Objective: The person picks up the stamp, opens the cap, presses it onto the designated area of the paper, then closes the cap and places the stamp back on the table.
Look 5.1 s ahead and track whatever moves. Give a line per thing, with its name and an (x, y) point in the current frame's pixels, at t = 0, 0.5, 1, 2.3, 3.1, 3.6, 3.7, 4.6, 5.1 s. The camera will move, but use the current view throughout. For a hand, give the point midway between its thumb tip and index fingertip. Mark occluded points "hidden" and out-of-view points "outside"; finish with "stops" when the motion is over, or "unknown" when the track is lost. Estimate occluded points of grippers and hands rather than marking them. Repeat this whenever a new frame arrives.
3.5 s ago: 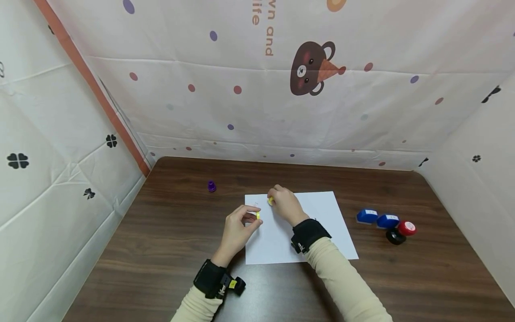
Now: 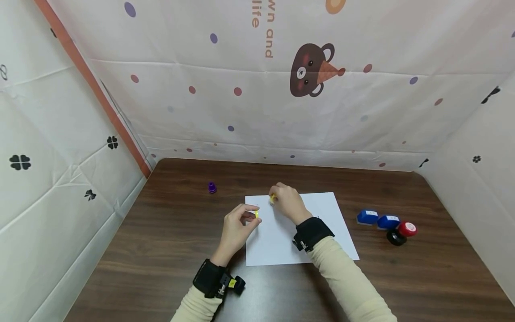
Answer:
small yellow stamp: (273, 199) (282, 200) (285, 211) (283, 218) (282, 218) (281, 220) (281, 221) (271, 219) (254, 206)
yellow stamp cap: (257, 214) (261, 214) (268, 215) (275, 218) (275, 218) (274, 221) (274, 223) hidden hidden
left hand: (261, 216) (265, 216) (272, 218) (281, 221) (280, 220) (281, 223) (282, 224) (273, 222) (256, 209)
right hand: (275, 198) (283, 201) (288, 212) (284, 220) (284, 219) (283, 220) (283, 220) (285, 220) (298, 223)

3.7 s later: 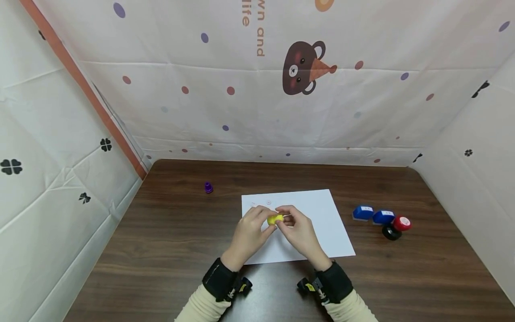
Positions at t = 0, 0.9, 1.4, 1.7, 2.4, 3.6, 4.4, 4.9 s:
small yellow stamp: (276, 219) (267, 218) (249, 205) (239, 196) (228, 189) stops
left hand: (278, 222) (269, 220) (252, 207) (241, 198) (231, 189) (231, 187) (240, 195) (242, 209)
right hand: (278, 218) (281, 218) (293, 221) (297, 223) (301, 224) (301, 225) (309, 222) (329, 221)

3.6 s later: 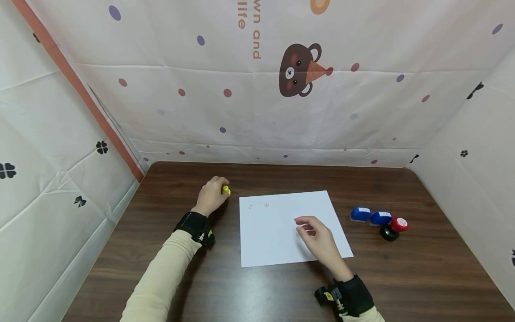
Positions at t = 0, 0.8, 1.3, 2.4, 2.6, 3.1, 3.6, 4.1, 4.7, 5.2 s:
blue rectangular stamp: (360, 214) (360, 214) (360, 214) (360, 214) (360, 214) (357, 213) (355, 214) (352, 210) (336, 205) (312, 208)
clear plastic stamp cap: hidden hidden hidden hidden hidden hidden hidden hidden (327, 208) (303, 209)
left hand: (229, 189) (237, 197) (239, 211) (237, 217) (238, 217) (237, 217) (237, 218) (239, 217) (249, 219) (263, 214)
right hand: (298, 227) (307, 223) (326, 223) (356, 212) (358, 212) (358, 213) (357, 215) (354, 211) (337, 203) (316, 205)

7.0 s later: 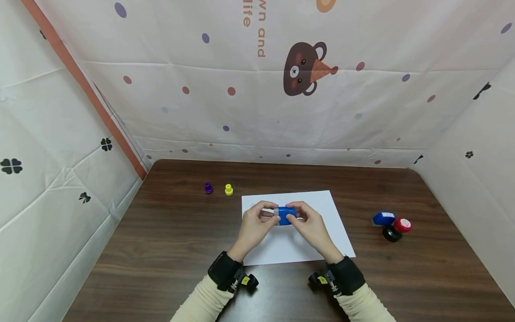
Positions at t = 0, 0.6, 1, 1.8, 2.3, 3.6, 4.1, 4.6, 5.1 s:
blue rectangular stamp: (287, 216) (286, 217) (298, 210) (297, 203) (292, 201) (284, 200) stops
clear plastic stamp cap: (276, 214) (274, 214) (254, 205) (249, 206) (249, 208) stops
left hand: (280, 214) (276, 214) (257, 207) (253, 209) (252, 211) (253, 213) stops
right hand: (290, 213) (289, 213) (303, 208) (299, 201) (292, 199) (282, 201) stops

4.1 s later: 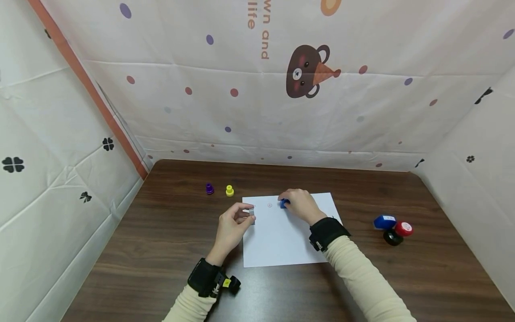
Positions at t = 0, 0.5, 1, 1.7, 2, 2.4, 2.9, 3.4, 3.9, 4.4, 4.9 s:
blue rectangular stamp: (285, 203) (284, 203) (284, 204) (284, 204) (284, 203) (284, 204) (285, 203) (286, 200) (294, 197) (294, 205) (284, 215)
clear plastic stamp cap: (251, 212) (254, 212) (254, 212) (254, 212) (254, 211) (254, 211) (256, 210) (256, 210) (257, 209) (263, 212) (270, 213)
right hand: (283, 203) (284, 202) (284, 202) (283, 202) (284, 202) (284, 202) (284, 201) (285, 199) (293, 195) (297, 202) (287, 212)

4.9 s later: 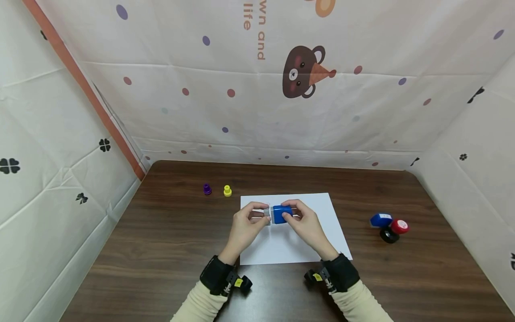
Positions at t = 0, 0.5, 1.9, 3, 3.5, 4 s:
blue rectangular stamp: (282, 214) (280, 216) (278, 219) (273, 220) (255, 214) (224, 204)
left hand: (271, 214) (272, 215) (273, 219) (273, 221) (254, 216) (221, 206)
right hand: (284, 212) (282, 213) (279, 217) (273, 218) (281, 217) (293, 223)

